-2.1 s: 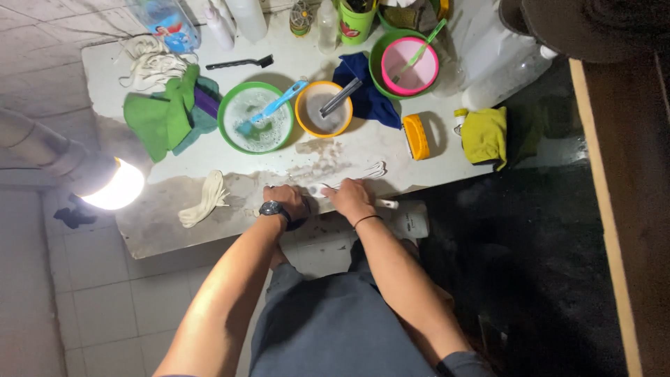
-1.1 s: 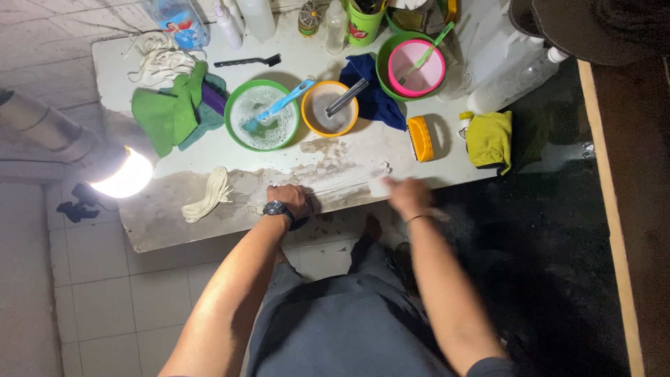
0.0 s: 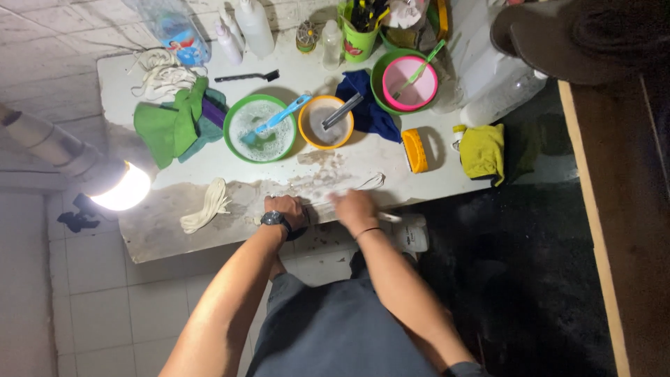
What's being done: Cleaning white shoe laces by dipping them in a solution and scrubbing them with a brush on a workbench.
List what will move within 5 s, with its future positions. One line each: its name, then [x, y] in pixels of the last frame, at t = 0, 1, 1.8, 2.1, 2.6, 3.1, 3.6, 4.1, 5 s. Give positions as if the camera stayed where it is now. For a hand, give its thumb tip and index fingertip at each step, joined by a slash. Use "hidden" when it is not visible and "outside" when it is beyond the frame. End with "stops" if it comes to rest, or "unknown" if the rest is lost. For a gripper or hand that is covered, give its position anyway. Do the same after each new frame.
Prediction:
white scrubbing brush: [356, 206] [382, 195] [425, 195] [431, 194] [350, 196] [338, 197] [370, 196] [403, 188] [406, 185]
bunch of wet white shoelaces: [322, 200] [325, 198] [391, 176] [355, 178] [318, 195] [320, 188] [329, 197] [331, 191] [332, 193]
left hand: [298, 211]/[295, 210] [293, 217]/[291, 204] [382, 173]/[377, 181] [327, 184]/[329, 192] [299, 207]/[288, 199] [298, 205]/[300, 212] stops
right hand: [338, 193]/[354, 203] [379, 182]/[391, 211] [425, 187]/[418, 211] [427, 186]/[423, 209] [335, 183]/[345, 200] [327, 189]/[343, 198] [347, 184]/[364, 199] [382, 176]/[397, 193] [382, 174]/[397, 186]

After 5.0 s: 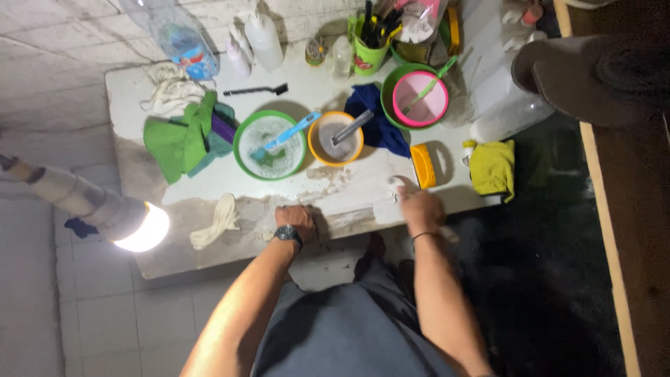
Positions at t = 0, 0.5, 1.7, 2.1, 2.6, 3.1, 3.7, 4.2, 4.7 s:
white scrubbing brush: [417, 203] [374, 212] [412, 205] [420, 208] [395, 207] [365, 214] [401, 221] [417, 211] [406, 199]
right hand: [393, 192]/[407, 203] [359, 199]/[370, 213] [386, 193]/[406, 207] [393, 198]/[415, 208] [373, 195]/[390, 209] [348, 201]/[362, 211] [377, 206]/[394, 217] [391, 198]/[411, 213] [384, 191]/[400, 202]

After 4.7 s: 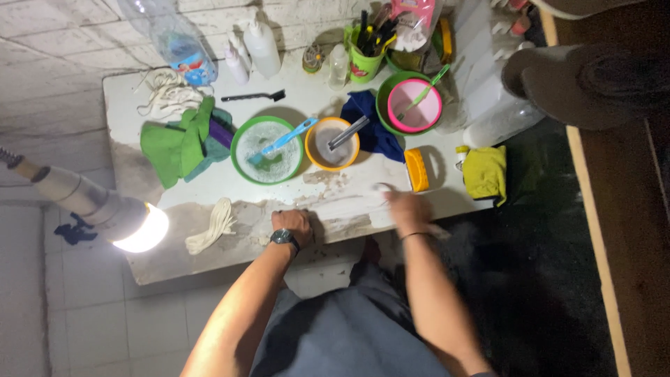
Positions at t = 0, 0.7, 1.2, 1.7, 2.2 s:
white scrubbing brush: [404, 205] [398, 225] [424, 226] [430, 221] [379, 185]
right hand: [382, 197]/[398, 207] [370, 212]/[388, 223] [400, 211]/[417, 225] [410, 209]/[424, 224] [387, 192]/[385, 185]

